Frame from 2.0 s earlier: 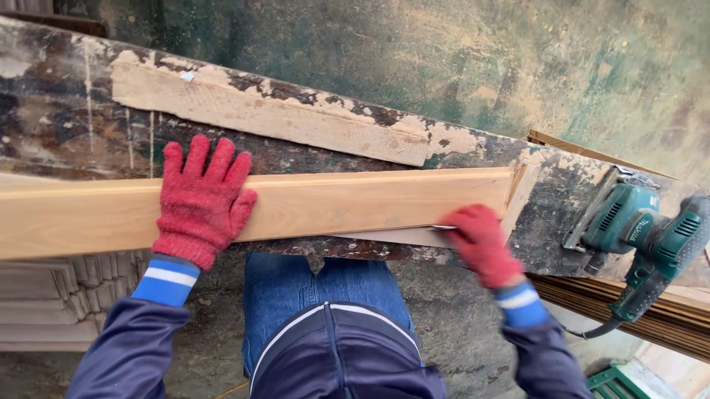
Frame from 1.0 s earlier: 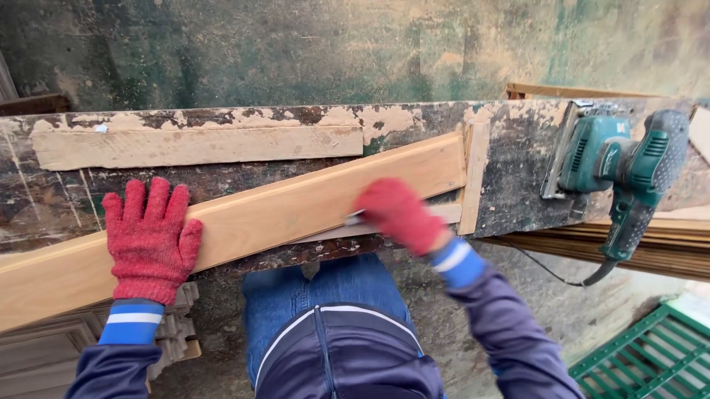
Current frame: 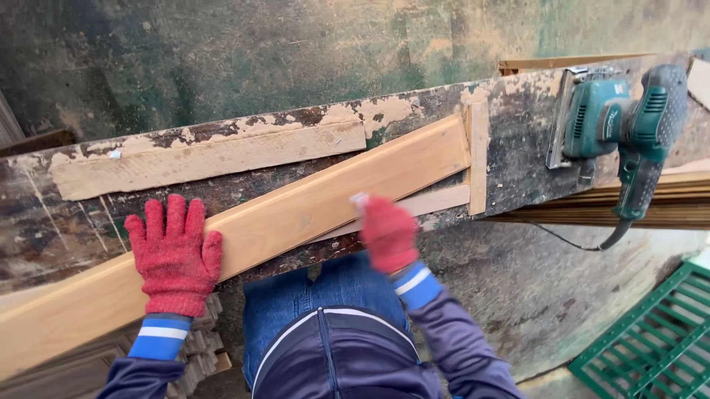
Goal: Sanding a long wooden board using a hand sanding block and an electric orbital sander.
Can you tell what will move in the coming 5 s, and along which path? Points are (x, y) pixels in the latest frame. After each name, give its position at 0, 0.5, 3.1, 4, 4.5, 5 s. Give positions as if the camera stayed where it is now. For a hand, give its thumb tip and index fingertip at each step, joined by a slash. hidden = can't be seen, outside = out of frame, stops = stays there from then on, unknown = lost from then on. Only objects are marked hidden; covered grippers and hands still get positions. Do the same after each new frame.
long tan wooden board: (227, 242) (230, 237) (161, 340) outside outside outside
small white sanding block: (361, 203) (418, 168) (522, 173) stops
left hand: (218, 234)/(196, 201) (218, 226)/(199, 196) outside outside outside outside
right hand: (365, 204)/(364, 197) (410, 165)/(416, 177) (252, 302)/(249, 289) outside outside (280, 390)/(281, 370)

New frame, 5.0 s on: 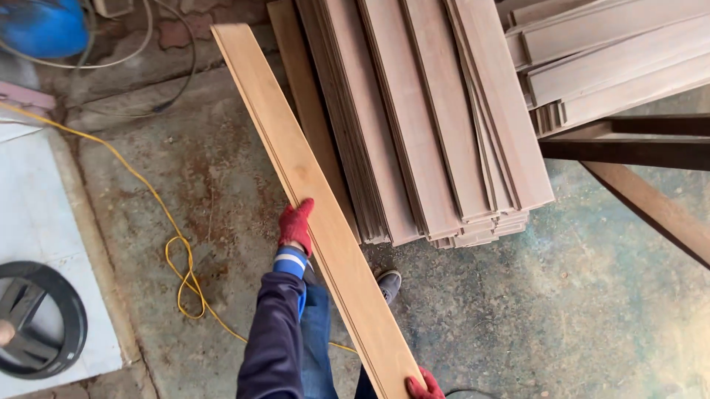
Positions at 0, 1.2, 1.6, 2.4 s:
long tan wooden board: (319, 216) (280, 106) (298, 70) (298, 70)
left hand: (308, 201)/(298, 206) (280, 156)/(263, 141) (262, 184)/(252, 171) (422, 268)/(422, 260)
right hand: (409, 383)/(409, 368) (321, 294)/(334, 298) (315, 270)/(332, 269) outside

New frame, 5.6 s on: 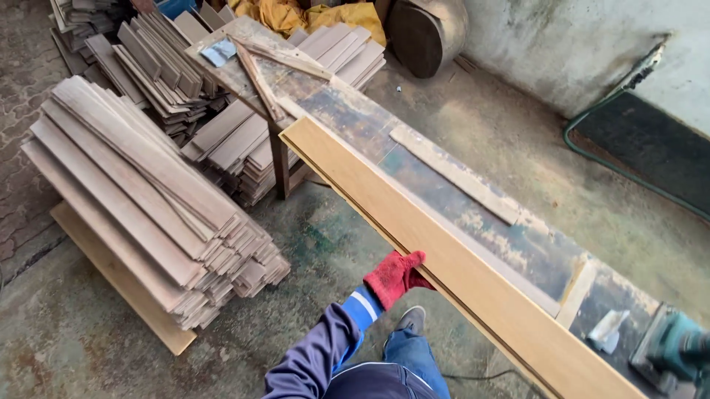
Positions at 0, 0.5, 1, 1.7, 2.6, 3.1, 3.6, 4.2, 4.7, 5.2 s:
long tan wooden board: (460, 260) (443, 220) (403, 201) (428, 238) (399, 205) (370, 249) stops
teal electric orbital sander: (679, 350) (679, 350) (679, 350) (679, 350) (679, 350) (660, 331) (637, 308) (406, 228) (394, 233) (366, 201)
left hand: (421, 258)/(418, 247) (403, 209)/(402, 217) (399, 200)/(387, 182) (436, 238)/(422, 213) (454, 265)/(444, 237) (495, 285)/(489, 266) (526, 322)/(527, 319) (457, 251)/(466, 259) (441, 248)/(450, 251) (410, 214)/(422, 221)

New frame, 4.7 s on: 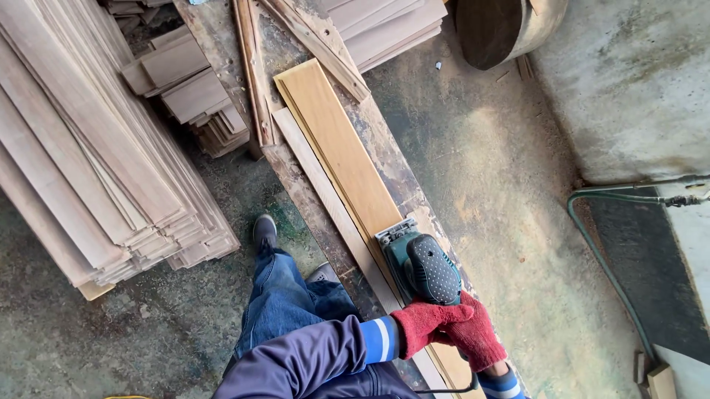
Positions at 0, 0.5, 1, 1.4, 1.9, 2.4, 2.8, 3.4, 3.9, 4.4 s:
teal electric orbital sander: (424, 266) (415, 229) (374, 173) (344, 132) (354, 133) (344, 132) (390, 201) (458, 304) (418, 238) (356, 158)
left hand: (465, 313)/(468, 309) (456, 261)/(458, 265) (415, 199)/(406, 204) (383, 159)/(377, 164) (382, 153)/(381, 159) (378, 155)/(375, 165) (426, 228)/(428, 231) (499, 356)/(496, 361) (457, 271)/(453, 270) (397, 178)/(380, 182)
right hand: (442, 313)/(440, 303) (431, 272)/(430, 262) (384, 202)/(387, 200) (352, 147)/(356, 151) (363, 155)/(367, 155) (353, 143)/(350, 153) (402, 231)/(400, 223) (471, 356)/(474, 350) (435, 284)/(438, 271) (373, 176)/(372, 180)

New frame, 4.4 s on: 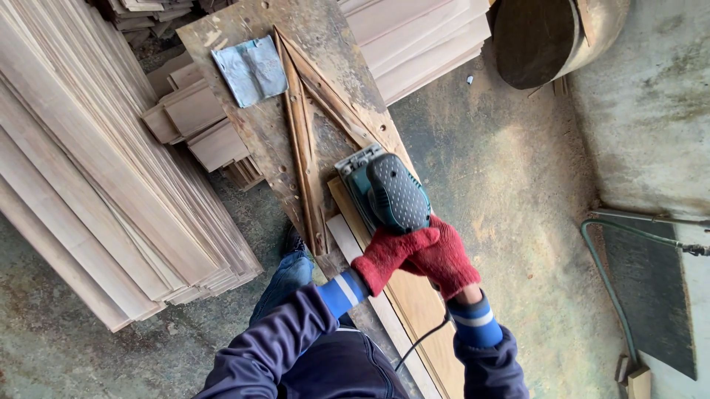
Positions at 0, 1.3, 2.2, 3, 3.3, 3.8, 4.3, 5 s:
teal electric orbital sander: (386, 192) (493, 352) (407, 255) (374, 178) (401, 218) (369, 171) (411, 230) (483, 354)
left hand: (435, 227)/(408, 215) outside (460, 294)/(433, 277) (421, 215)/(402, 208) (440, 263)/(437, 260) (417, 212)/(399, 204) (460, 273)/(435, 256) outside
right hand: (412, 232)/(407, 228) outside/(501, 392) (422, 312)/(429, 300) (403, 211)/(396, 213) (413, 272)/(422, 262) (392, 213)/(388, 212) (441, 275)/(430, 271) outside/(491, 398)

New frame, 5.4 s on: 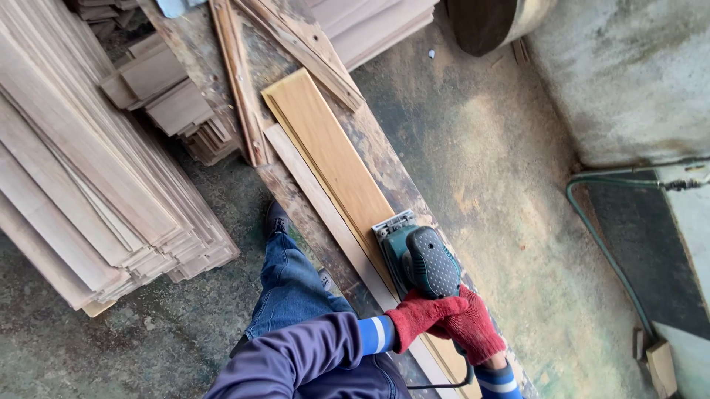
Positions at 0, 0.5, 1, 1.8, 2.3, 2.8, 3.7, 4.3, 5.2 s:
teal electric orbital sander: (420, 259) (343, 175) (283, 114) (345, 219) (424, 315) (385, 269) (344, 196) (429, 301) (412, 262)
left hand: (459, 304)/(457, 302) (388, 204)/(378, 209) (326, 138)/(330, 151) (391, 253)/(383, 252) (459, 368)/(454, 364) (424, 312)/(414, 304) (389, 234)/(384, 234) (468, 355)/(464, 348) (456, 307)/(442, 294)
right hand: (439, 309)/(444, 301) (369, 206)/(365, 213) (311, 139)/(309, 150) (368, 258)/(367, 256) (434, 368)/(440, 358) (400, 313)/(400, 313) (367, 237)/(364, 231) (445, 353)/(444, 343) (432, 307)/(425, 302)

